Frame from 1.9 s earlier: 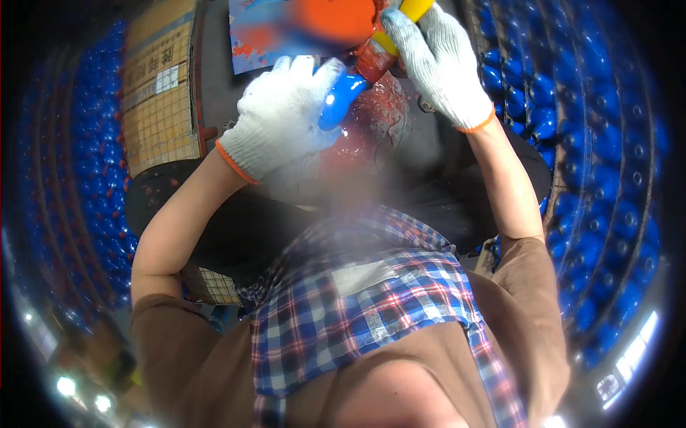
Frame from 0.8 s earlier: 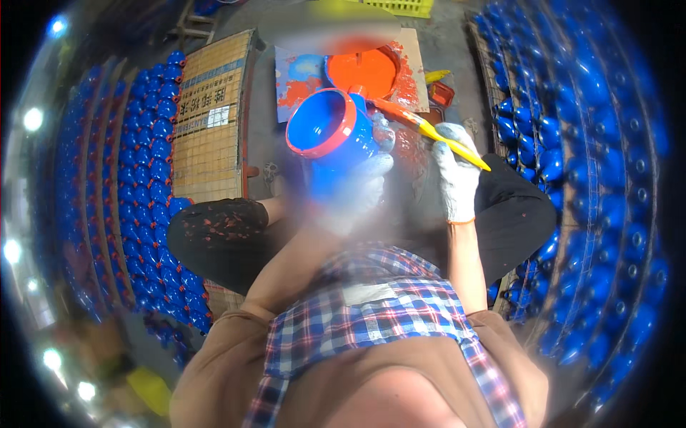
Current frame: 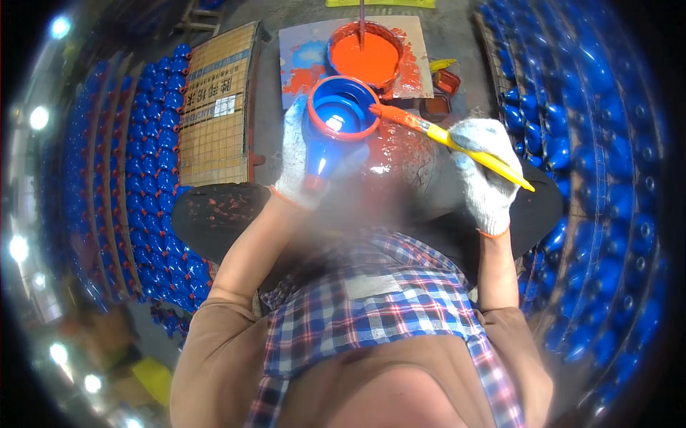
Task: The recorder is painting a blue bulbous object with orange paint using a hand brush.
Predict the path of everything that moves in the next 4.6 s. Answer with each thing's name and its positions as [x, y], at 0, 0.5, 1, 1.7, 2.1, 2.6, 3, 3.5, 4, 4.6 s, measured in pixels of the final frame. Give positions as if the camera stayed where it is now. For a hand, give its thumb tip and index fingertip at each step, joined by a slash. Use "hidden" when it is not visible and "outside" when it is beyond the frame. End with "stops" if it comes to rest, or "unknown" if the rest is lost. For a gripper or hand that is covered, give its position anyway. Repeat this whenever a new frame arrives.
yellow-handled paintbrush: [445, 137] [416, 114] [428, 144] [399, 118] [476, 95] [450, 55] [428, 40] [421, 39] [409, 35] outside
blue bulbous housing: [339, 126] [350, 128] [332, 115] [327, 110] [212, 60] [155, 88] [180, 130] [190, 180] [186, 181] hidden
left hand: [304, 94]/[348, 90] [341, 99]/[359, 90] [332, 109]/[345, 97] [313, 82]/[336, 75] [252, 77]/[195, 37] [130, 86]/[150, 73] [170, 124]/[171, 122] [199, 180]/[177, 183] [190, 180]/[176, 183] [216, 104]/[198, 91]
right hand: [451, 151]/[457, 135] [423, 129]/[426, 109] [435, 164]/[433, 144] [414, 134]/[411, 116] [482, 108]/[487, 91] [456, 63]/[460, 47] [436, 45]/[437, 29] [428, 37]/[433, 27] [414, 42]/[418, 25] outside

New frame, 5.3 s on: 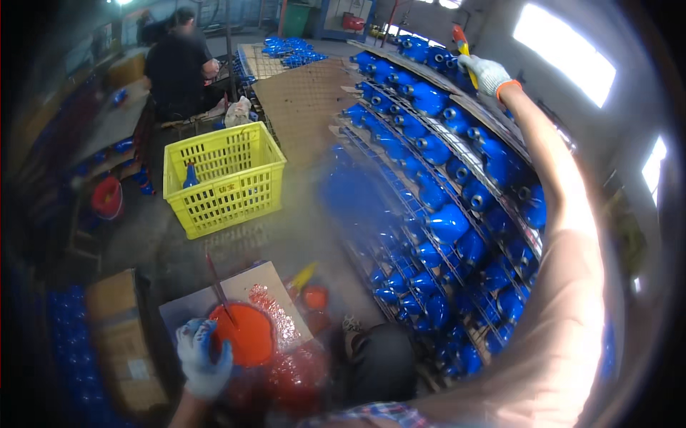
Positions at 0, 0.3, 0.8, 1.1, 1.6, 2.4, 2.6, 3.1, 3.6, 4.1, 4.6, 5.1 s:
yellow-handled paintbrush: [465, 53] [457, 62] [462, 44] [226, 349] [312, 340] [298, 375] [312, 394] [325, 406] [312, 382] [339, 360] [280, 323] [309, 333]
blue bulbous housing: [463, 73] [445, 63] [396, 118] [257, 394] [239, 413] [276, 427] outside outside outside outside [249, 414] [266, 415]
left hand: [224, 347]/[215, 330] [203, 327]/[192, 307] [219, 346]/[205, 326] [217, 366]/[234, 344] [206, 401]/[237, 393] outside/[269, 412] outside/[268, 413] outside/[277, 421] outside/[289, 425] outside/[224, 411] [226, 403]/[242, 389] outside/[267, 424]
right hand: [466, 73]/[462, 68] [451, 68]/[458, 77] [453, 108]/[458, 87] [271, 395]/[263, 355] [337, 326]/[310, 328] [303, 381]/[289, 367] [316, 398]/[301, 400] [331, 408]/[324, 405] [322, 389]/[318, 377] [347, 365]/[343, 349] [276, 327]/[281, 318] [309, 330]/[306, 327]

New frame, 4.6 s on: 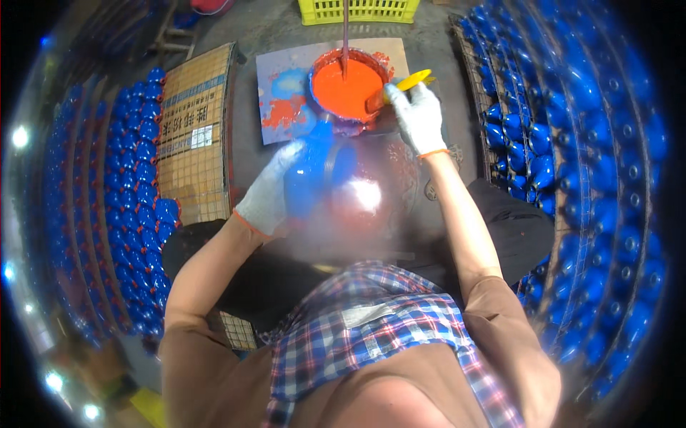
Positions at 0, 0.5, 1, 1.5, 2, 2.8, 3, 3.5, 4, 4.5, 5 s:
yellow-handled paintbrush: [397, 90] [428, 107] [406, 125] [454, 177] [415, 196] [397, 99] [394, 117] [426, 153] [437, 141] [435, 168] [389, 228]
blue bulbous housing: [318, 169] [343, 169] [372, 199] [365, 194] [351, 175] [351, 188] [351, 187] [337, 196] [295, 176] [323, 172] [327, 180]
left hand: [298, 137]/[324, 137] [334, 203]/[343, 174] [350, 224]/[377, 244] [366, 209]/[361, 172] [326, 143]/[350, 143] [349, 199]/[353, 152] [343, 198]/[350, 152] [328, 175]/[345, 160] [315, 172]/[344, 144] [300, 167]/[311, 136] [300, 145]/[328, 142]
right hand: [392, 90]/[399, 88] [431, 100]/[426, 101] [413, 108]/[404, 105] [442, 177]/[444, 158] [413, 220]/[410, 206] [399, 86]/[402, 88] [390, 112]/[390, 110] [429, 160]/[427, 147] [445, 152]/[447, 134] [440, 175]/[447, 157] [397, 243]/[393, 230]

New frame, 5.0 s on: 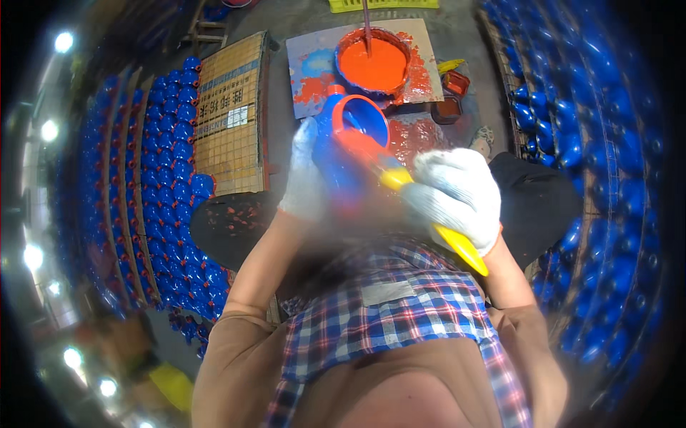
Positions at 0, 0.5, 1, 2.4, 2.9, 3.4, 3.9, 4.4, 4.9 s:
yellow-handled paintbrush: [405, 187] [406, 133] [370, 121] [456, 89] [459, 29] [431, 1] [198, 53] [192, 145] [187, 144]
blue bulbous housing: [345, 141] [311, 129] [231, 107] [134, 92] [204, 143] [192, 174] [188, 178] stops
left hand: [321, 111]/[350, 110] [287, 113]/[335, 109] [201, 111]/[247, 88] [202, 87]/[128, 87] [212, 135]/[204, 137] [208, 169]/[186, 173] [261, 186]/[245, 181] [301, 198]/[298, 196] [300, 201]/[300, 197]
right hand: [414, 206]/[408, 188] [415, 148]/[414, 125] [386, 144]/[377, 125] [468, 105]/[468, 86] [464, 34]/[469, 21] [437, 5]/outside [206, 50]/[198, 45] [197, 145]/[188, 147] [194, 145]/[184, 146]

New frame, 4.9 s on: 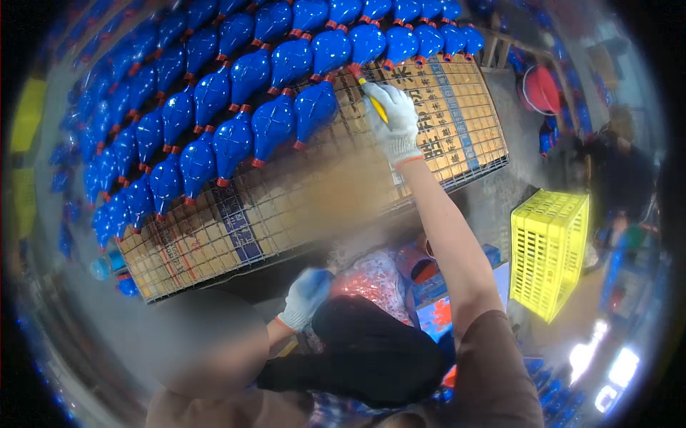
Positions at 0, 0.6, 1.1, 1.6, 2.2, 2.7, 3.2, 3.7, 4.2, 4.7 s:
yellow-handled paintbrush: [369, 91] [374, 97] [393, 90] [389, 90] [499, 173] [556, 289] [490, 116] [458, 76] [543, 120] [592, 375]
left hand: [326, 284]/[327, 278] [324, 284]/[325, 278] [322, 283]/[325, 279] [324, 283]/[326, 280] [327, 279]/[328, 274] [342, 279]/[340, 271] [324, 283]/[326, 276] [320, 283]/[323, 277] [324, 280]/[326, 273] [415, 236]/[416, 233]
right hand: [368, 104]/[367, 89] [372, 110]/[372, 94] [392, 99]/[389, 83] [391, 100]/[387, 83] [501, 199]/[496, 180] [547, 308]/[554, 293] [482, 119]/[482, 106] [455, 78]/[454, 70] [535, 122]/[535, 109] [578, 381]/[588, 370]

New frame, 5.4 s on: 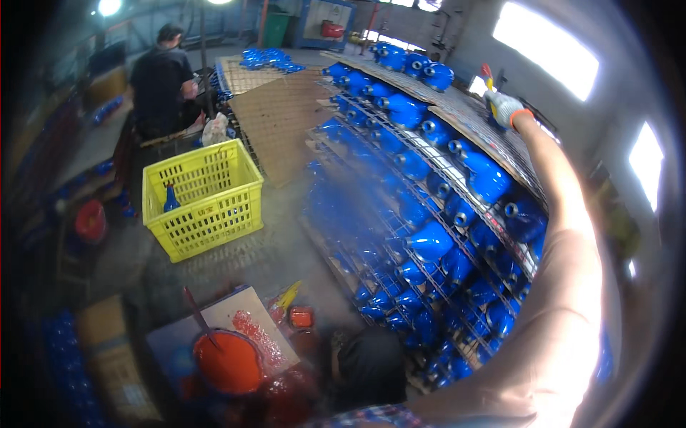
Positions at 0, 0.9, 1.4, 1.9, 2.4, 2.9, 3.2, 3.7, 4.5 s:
yellow-handled paintbrush: [491, 88] [477, 82] [478, 107] [247, 419] [308, 394] [269, 404] outside outside [332, 402]
blue bulbous housing: [497, 110] [491, 116] [399, 301] outside outside outside outside outside outside
left hand: [192, 363]/[191, 359] [139, 379]/[136, 373] [114, 427]/[111, 421] outside/[271, 426] outside outside outside outside outside
right hand: [498, 110]/[488, 102] [484, 104]/[475, 97] [450, 160]/[455, 146] outside/[259, 421] [321, 390]/[305, 383] [268, 395]/[259, 391] [277, 425]/[271, 418] outside [348, 394]/[334, 388]

